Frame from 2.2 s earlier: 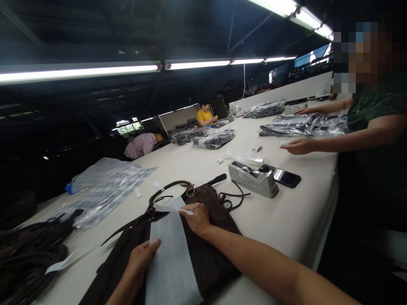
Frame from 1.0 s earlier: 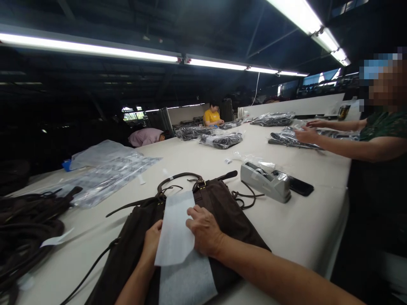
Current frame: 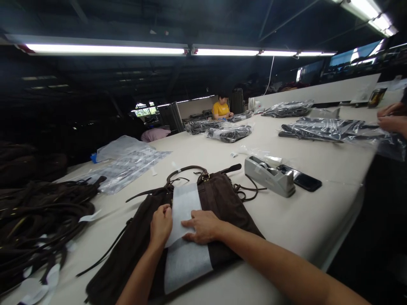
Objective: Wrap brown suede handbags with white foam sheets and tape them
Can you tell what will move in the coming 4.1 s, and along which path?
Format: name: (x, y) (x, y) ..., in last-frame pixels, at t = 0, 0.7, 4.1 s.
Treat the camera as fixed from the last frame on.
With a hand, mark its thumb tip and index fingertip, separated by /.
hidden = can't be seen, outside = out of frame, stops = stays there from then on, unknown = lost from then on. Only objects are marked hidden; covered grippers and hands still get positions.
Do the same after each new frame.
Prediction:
white foam sheet: (186, 234) (186, 233) (188, 215)
left hand: (171, 206)/(173, 205) (185, 214)/(190, 208) (189, 230)/(194, 217)
right hand: (182, 239)/(181, 226) (195, 258)/(193, 244) (293, 177)/(296, 185)

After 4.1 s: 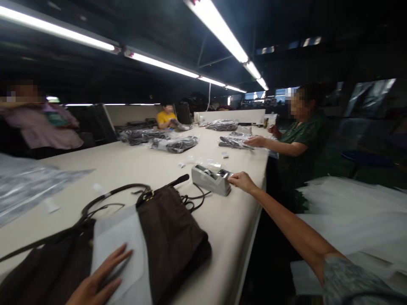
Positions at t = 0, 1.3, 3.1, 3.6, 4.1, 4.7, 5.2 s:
white foam sheet: (121, 254) (128, 273) (123, 219) (123, 219) (123, 268) (119, 282) (121, 279)
right hand: (229, 179)/(231, 185) (129, 293)/(128, 266) (217, 177)/(220, 176) (228, 175)/(229, 177) (207, 204)/(206, 208) (112, 297)/outside (122, 300)/(122, 304)

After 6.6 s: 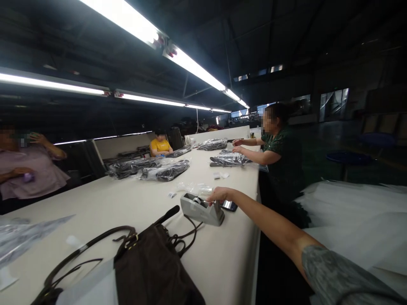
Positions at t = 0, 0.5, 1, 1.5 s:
white foam sheet: (92, 286) (92, 286) outside outside
right hand: (206, 203)/(210, 205) (217, 197)/(219, 201) (219, 218)/(221, 228) outside

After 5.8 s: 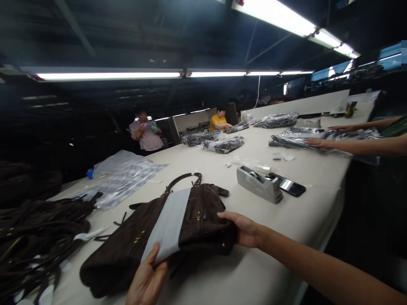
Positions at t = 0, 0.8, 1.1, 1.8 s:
brown suede handbag: (164, 230) (175, 203) (175, 198) (182, 176)
white foam sheet: (169, 223) (181, 200) (179, 198) (178, 177)
left hand: (163, 244)/(163, 239) (180, 229)/(180, 223) unknown
right hand: (219, 215)/(215, 222) (217, 194)/(212, 189) (199, 223)/(187, 204) (184, 203)/(179, 198)

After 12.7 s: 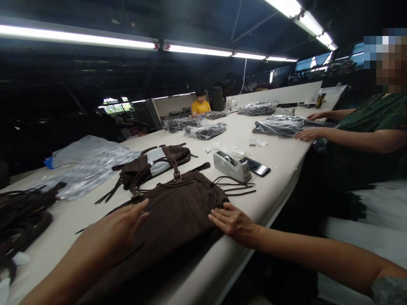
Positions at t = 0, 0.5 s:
brown suede handbag: (167, 227) (159, 220)
left hand: (153, 211)/(154, 198) (177, 240)/(183, 220)
right hand: (219, 222)/(210, 217) (224, 238)/(213, 221)

